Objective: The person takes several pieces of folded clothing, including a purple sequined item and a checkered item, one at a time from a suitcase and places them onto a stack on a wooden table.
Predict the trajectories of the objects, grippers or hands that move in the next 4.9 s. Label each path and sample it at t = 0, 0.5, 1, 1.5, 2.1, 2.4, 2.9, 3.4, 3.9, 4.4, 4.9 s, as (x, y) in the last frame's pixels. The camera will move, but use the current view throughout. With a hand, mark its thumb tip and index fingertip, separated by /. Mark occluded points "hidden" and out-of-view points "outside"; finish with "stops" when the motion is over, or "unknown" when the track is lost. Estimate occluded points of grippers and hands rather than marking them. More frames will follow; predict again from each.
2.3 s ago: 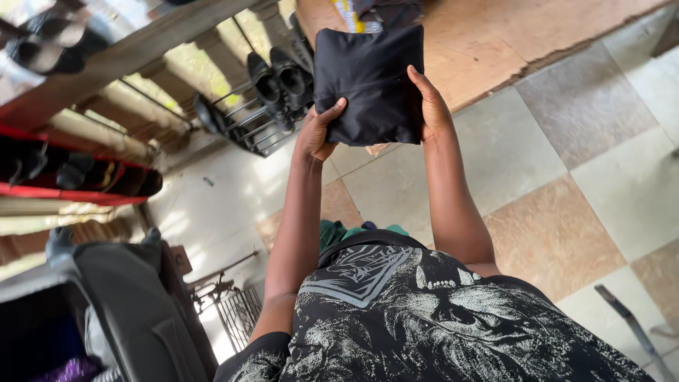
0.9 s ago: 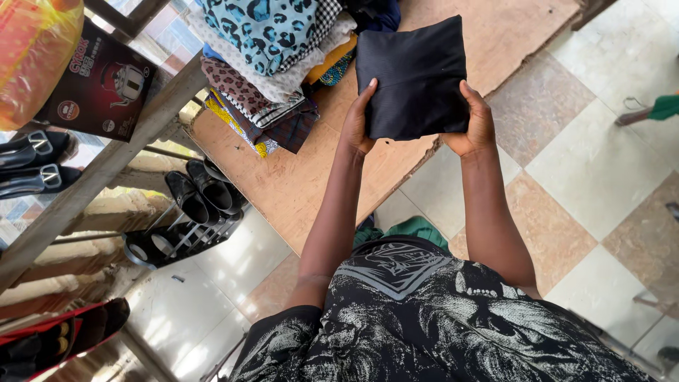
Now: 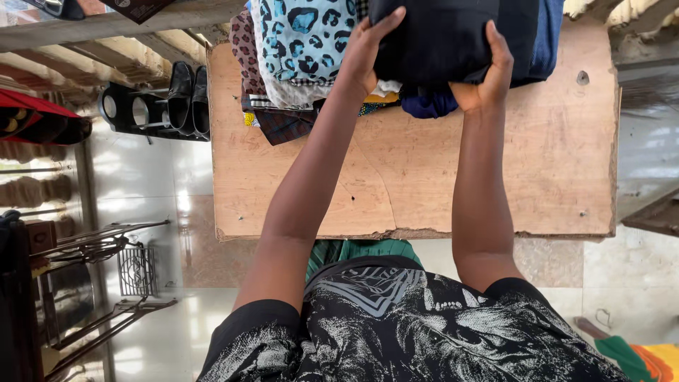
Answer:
folded black garment: (437, 37) outside outside (394, 47) hidden hidden hidden hidden hidden hidden hidden
left hand: (396, 22)/(397, 13) (423, 1)/outside (410, 20)/outside (268, 132)/(254, 116) (109, 309)/(110, 293) (75, 359)/(74, 343) (23, 374)/(28, 360) outside outside outside outside
right hand: (492, 27)/(467, 15) (443, 4)/outside (432, 11)/outside (258, 142)/(257, 120) (116, 321)/(103, 307) (75, 370)/(63, 359) (28, 368)/(23, 364) outside outside outside outside

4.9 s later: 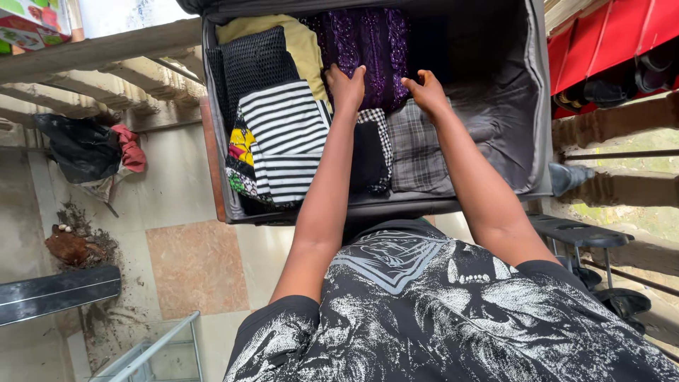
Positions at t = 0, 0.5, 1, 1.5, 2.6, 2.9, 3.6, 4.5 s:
folded purple sequined garment: (367, 55) (368, 64) (374, 68) (396, 68) (617, 317) outside outside outside
left hand: (363, 66)/(331, 63) (365, 58)/(319, 64) (376, 56)/(361, 56) (392, 53)/(389, 46) (638, 377)/(652, 349) outside outside outside
right hand: (401, 77)/(417, 69) (394, 64)/(407, 67) (402, 62)/(402, 66) (447, 41)/(422, 49) outside outside outside outside

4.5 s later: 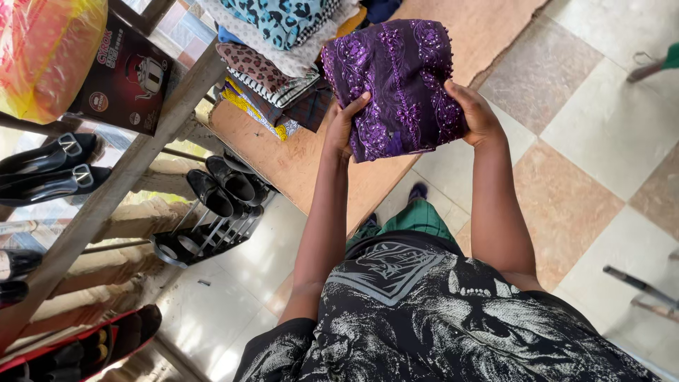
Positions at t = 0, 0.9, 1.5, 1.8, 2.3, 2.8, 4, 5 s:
folded purple sequined garment: (395, 89) outside outside outside outside outside hidden hidden
left hand: (367, 96)/(364, 80) outside outside outside outside (307, 78)/(291, 76) outside outside
right hand: (449, 82)/(431, 81) outside outside outside outside (300, 74)/(289, 74) outside outside

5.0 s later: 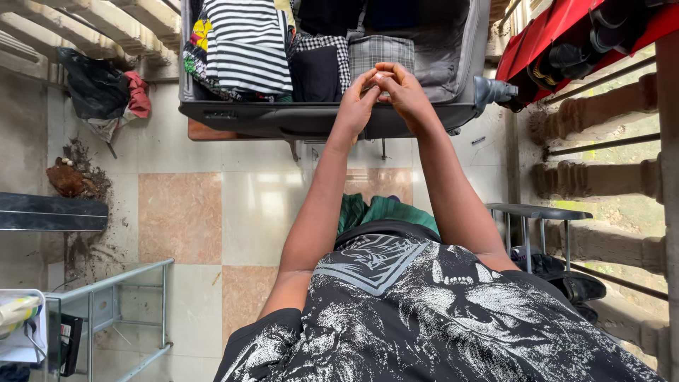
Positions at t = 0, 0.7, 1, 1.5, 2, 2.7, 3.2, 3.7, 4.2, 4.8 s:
folded grey plaid garment: (382, 55) (379, 71) (383, 75) (383, 68) (389, 23) outside (534, 314) outside outside outside
left hand: (377, 85)/(376, 69) (372, 42)/(362, 48) (380, 48)/(358, 46) (387, 52)/(360, 48) (368, 4)/(370, 25) outside (518, 275)/(538, 268) outside outside outside
right hand: (381, 75)/(377, 67) (390, 29)/(395, 31) (401, 46)/(416, 41) (386, 59)/(389, 55) (403, 14)/(406, 5) (510, 24)/(522, 16) (533, 346)/(553, 339) outside outside outside

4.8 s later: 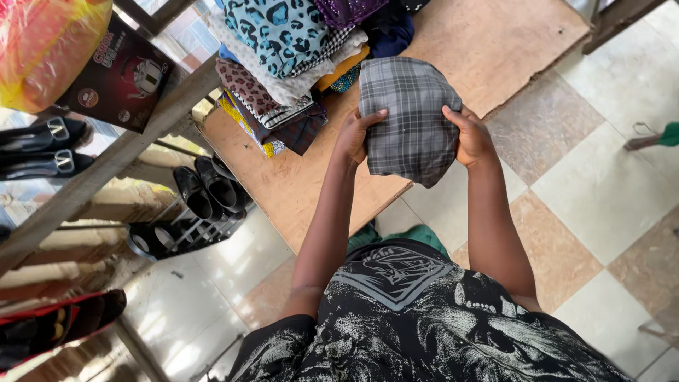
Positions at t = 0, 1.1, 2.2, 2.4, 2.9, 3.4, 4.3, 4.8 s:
folded grey plaid garment: (408, 119) outside hidden hidden hidden hidden hidden hidden
left hand: (384, 112)/(382, 101) outside/(308, 12) (308, 246)/(298, 238) (295, 324)/(284, 315) outside outside outside outside
right hand: (447, 105)/(435, 95) outside (317, 248)/(299, 247) (307, 325)/(289, 329) outside outside outside outside

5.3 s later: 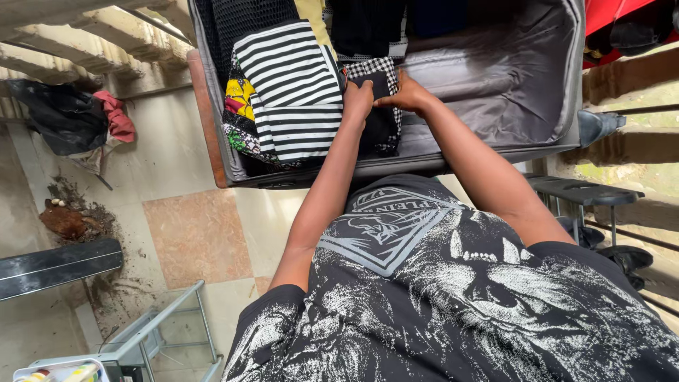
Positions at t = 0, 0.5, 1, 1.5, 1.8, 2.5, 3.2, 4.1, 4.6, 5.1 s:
folded checkered and black clothing bundle: (373, 104) (375, 99) (427, 63) (461, 59) (492, 69) outside outside outside outside outside
left hand: (369, 80)/(346, 77) (370, 77)/(353, 80) (371, 44)/(364, 58) (426, 49)/(428, 47) (455, 39)/(451, 38) (659, 275)/(660, 250) outside outside outside outside
right hand: (375, 105)/(395, 67) (375, 99)/(375, 87) (456, 37)/(449, 38) (505, 45)/(495, 28) (541, 75)/(520, 52) outside outside outside outside outside

